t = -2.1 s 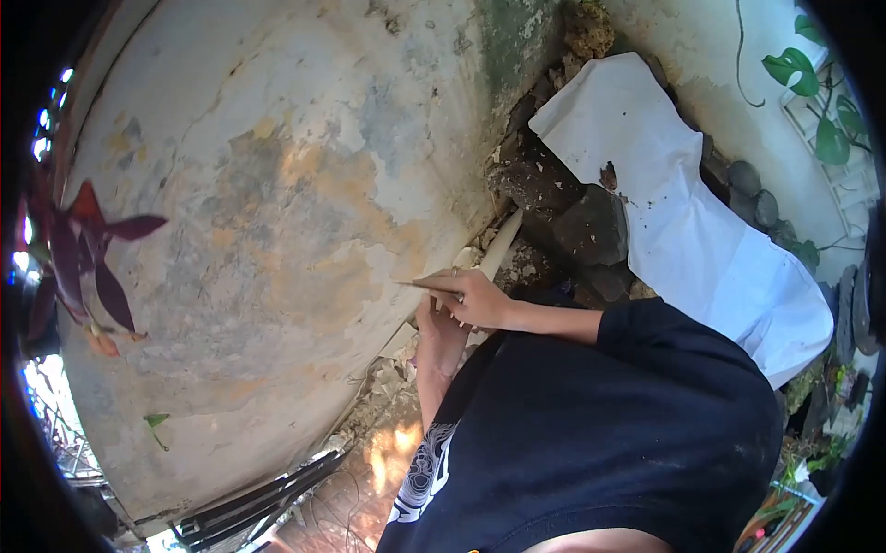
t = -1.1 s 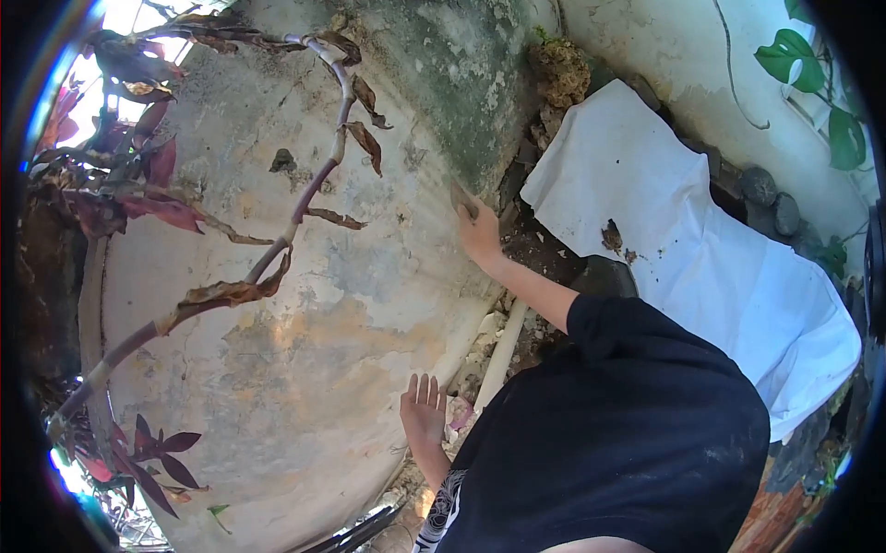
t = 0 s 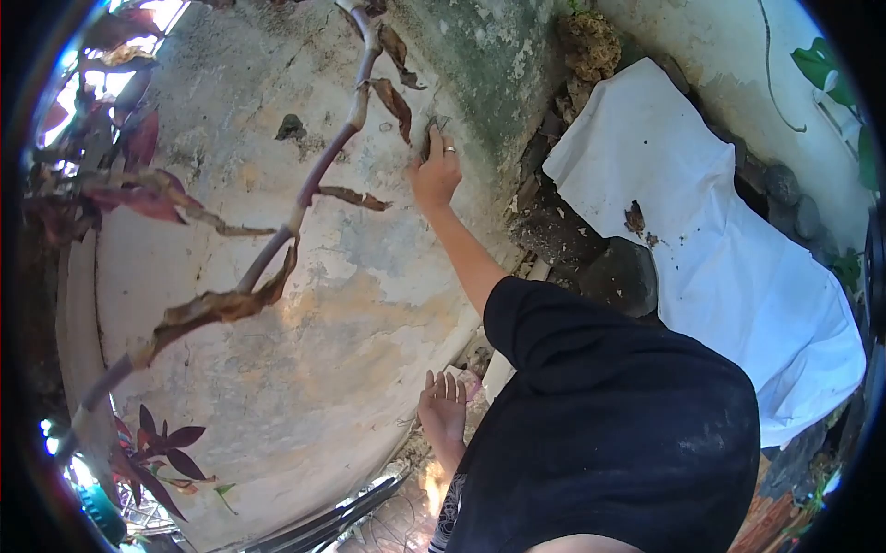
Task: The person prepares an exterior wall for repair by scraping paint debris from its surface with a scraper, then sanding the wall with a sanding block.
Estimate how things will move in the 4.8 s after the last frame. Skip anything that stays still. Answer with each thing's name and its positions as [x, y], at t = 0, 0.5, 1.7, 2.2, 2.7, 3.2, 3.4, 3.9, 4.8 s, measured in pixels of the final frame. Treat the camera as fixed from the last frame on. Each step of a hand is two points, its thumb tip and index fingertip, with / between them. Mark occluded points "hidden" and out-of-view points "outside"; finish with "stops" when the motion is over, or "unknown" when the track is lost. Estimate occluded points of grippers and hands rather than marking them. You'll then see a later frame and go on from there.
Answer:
flat rectangular metal scraper: [429, 142] [429, 144] [461, 161] [408, 184] [412, 184] [454, 181] [443, 186] [416, 189] [465, 152]
left hand: [436, 388]/[430, 372] [440, 392]/[432, 377] [418, 401]/[409, 389] [415, 403]/[408, 389] [412, 421]/[404, 410] [416, 413]/[409, 401] [416, 412]/[408, 398] [404, 408]/[396, 394] [418, 432]/[408, 421]
right hand: [420, 159]/[434, 128] [426, 164]/[433, 132] [456, 159]/[469, 147] [408, 187]/[411, 159] [415, 201]/[404, 181] [455, 182]/[466, 157] [444, 185]/[450, 163] [413, 195]/[417, 179] [453, 160]/[476, 144]

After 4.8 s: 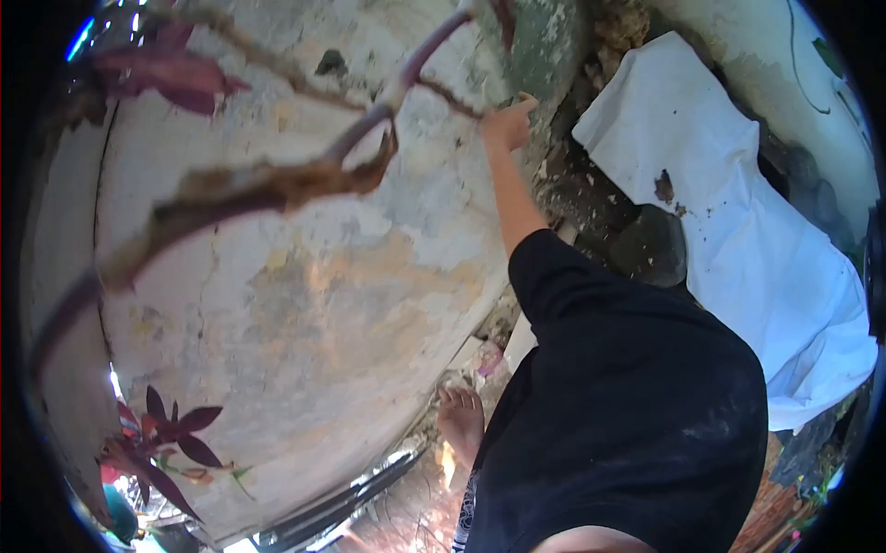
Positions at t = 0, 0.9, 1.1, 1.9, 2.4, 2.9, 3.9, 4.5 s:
flat rectangular metal scraper: [507, 106] [493, 109] [478, 110] [585, 143] [483, 112] [471, 85] [533, 50] [477, 81]
left hand: [455, 403]/[444, 391] [447, 392]/[436, 377] [438, 383]/[428, 369] [448, 359]/[439, 339] [448, 365]/[440, 345] [460, 329]/[450, 311] [462, 313]/[453, 296] [467, 313]/[456, 297]
right hand: [494, 115]/[517, 99] [488, 114]/[498, 114] [469, 110]/[481, 100] [583, 139]/[599, 140] [478, 115]/[486, 104] [460, 102]/[484, 77] [532, 57]/[538, 50] [473, 103]/[480, 69]

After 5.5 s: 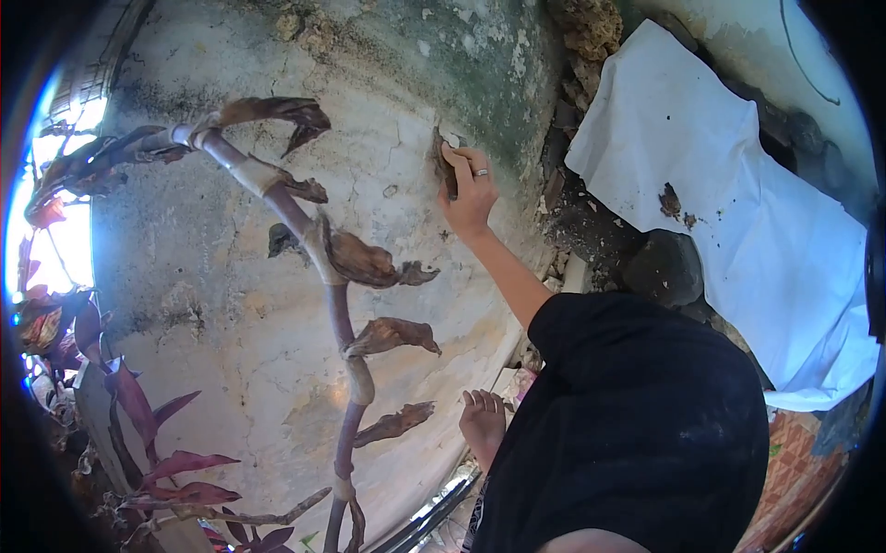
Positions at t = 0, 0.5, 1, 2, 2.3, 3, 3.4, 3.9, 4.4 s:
flat rectangular metal scraper: [446, 165] [445, 152] [443, 147] [440, 161] [429, 168] [423, 164] [419, 172] [402, 175] [459, 110]
left hand: [481, 404]/[468, 392] [483, 404]/[469, 394] [487, 429]/[475, 423] [502, 400]/[487, 384] [501, 412]/[486, 395] [502, 396]/[490, 380] [499, 405]/[486, 392] [498, 424]/[484, 411] [508, 408]/[497, 392]
right hand: [446, 183]/[446, 149] [449, 169]/[448, 142] [447, 156]/[448, 126] [454, 175]/[439, 154] [433, 187]/[420, 175] [420, 188]/[411, 178] [409, 192]/[399, 174] [397, 197]/[391, 166] [454, 117]/[454, 90]

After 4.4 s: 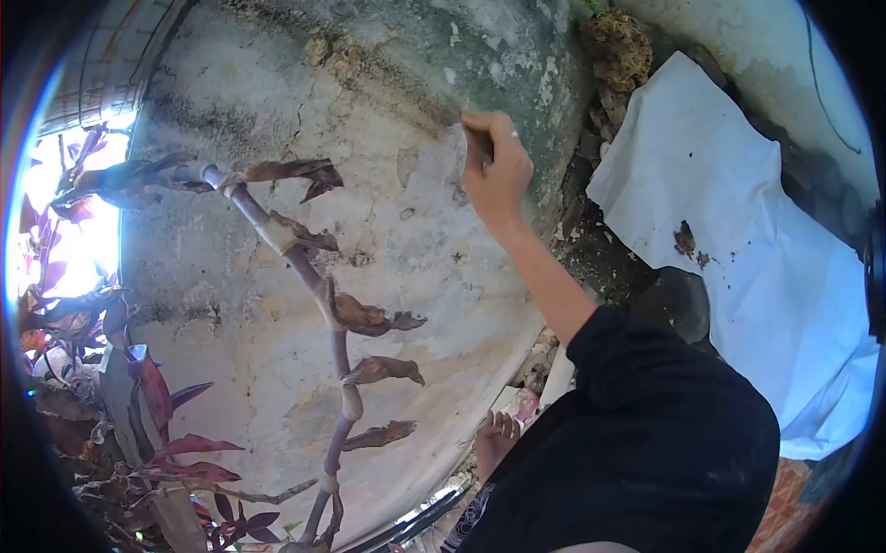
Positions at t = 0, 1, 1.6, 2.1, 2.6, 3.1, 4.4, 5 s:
flat rectangular metal scraper: [478, 144] [434, 204] [414, 195] [407, 201] [413, 190] [423, 178] [420, 167] [424, 128]
left hand: [500, 428]/[492, 411] [495, 420]/[486, 405] [499, 425]/[488, 409] [501, 439]/[491, 424] [505, 463]/[492, 448] [505, 460]/[494, 444] [503, 473]/[489, 461] [527, 534]/[514, 524]
right hand: [473, 150]/[474, 124] [430, 225]/[425, 221] [409, 214]/[404, 204] [402, 216]/[401, 202] [410, 201]/[405, 199] [417, 193]/[419, 193] [430, 185]/[414, 176] [410, 131]/[416, 115]

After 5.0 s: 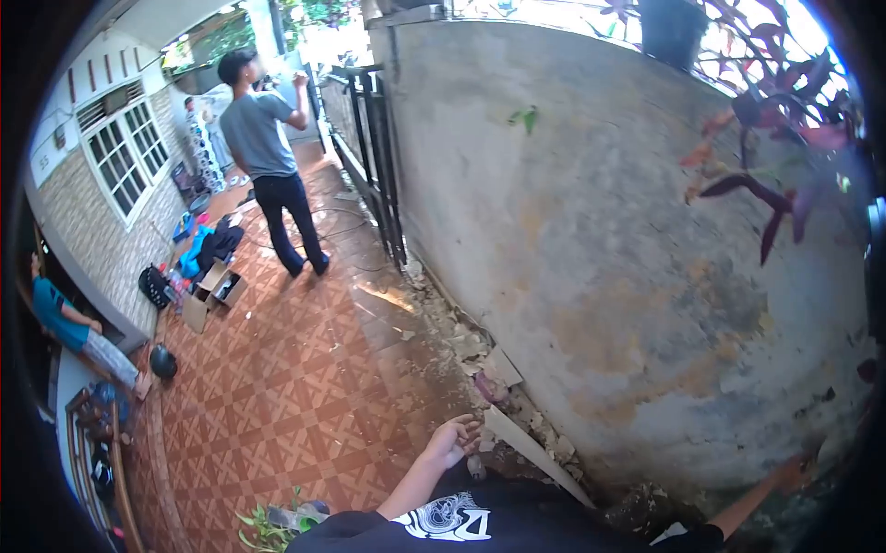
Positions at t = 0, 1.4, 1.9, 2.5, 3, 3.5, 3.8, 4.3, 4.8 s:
flat rectangular metal scraper: [808, 459] [808, 460] [784, 479] [698, 456] [598, 409] [696, 442] [764, 487] [802, 473] [807, 459]
left hand: [467, 436]/[471, 413] [415, 433]/[417, 413] [397, 428]/[398, 408] [374, 419]/[377, 401] [374, 421]/[378, 402] [518, 425]/[529, 414] [611, 450]/[619, 448] [791, 458]/[784, 462] [812, 448]/[803, 451]
right hand: [813, 453]/[814, 456] [804, 466]/[803, 477] [791, 468]/[785, 486] [708, 459]/[709, 453] [608, 409]/[604, 400] [705, 452]/[703, 443] [768, 490]/[769, 487] [789, 472]/[810, 468] [789, 472]/[807, 473]

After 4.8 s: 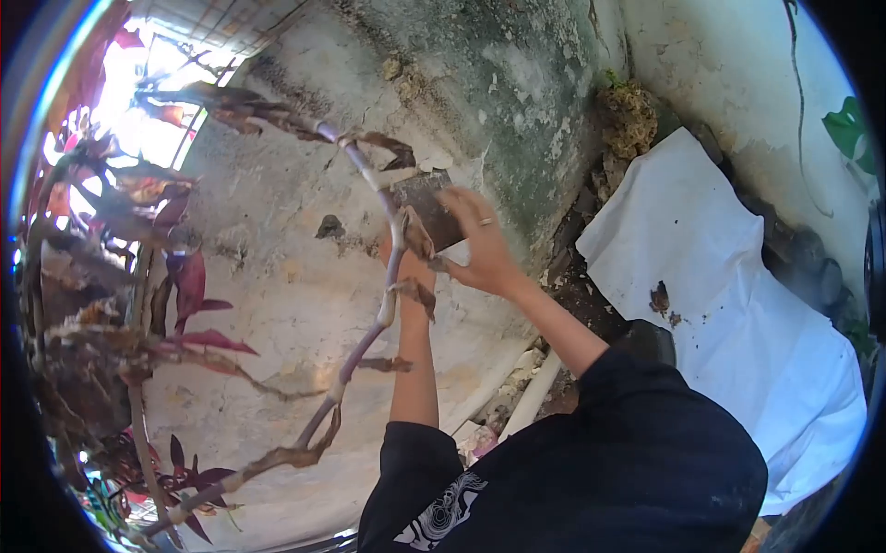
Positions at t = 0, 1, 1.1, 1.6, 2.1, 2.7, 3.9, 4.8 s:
flat rectangular metal scraper: [429, 210] [443, 189] [430, 175] [456, 221] [442, 199] [443, 184] [427, 179] [448, 243]
left hand: [410, 213]/[418, 224] [425, 188]/[429, 193] [413, 172]/[414, 179] [431, 220]/[438, 233] [427, 200]/[432, 213] [425, 189]/[434, 200] [410, 169]/[409, 186] [436, 223]/[426, 244]
right hand: [451, 239]/[450, 198] [461, 180]/[457, 194] [451, 171]/[446, 187] [478, 218]/[480, 224] [459, 193]/[449, 203] [456, 175]/[448, 178] [444, 172]/[429, 179] [498, 251]/[486, 259]

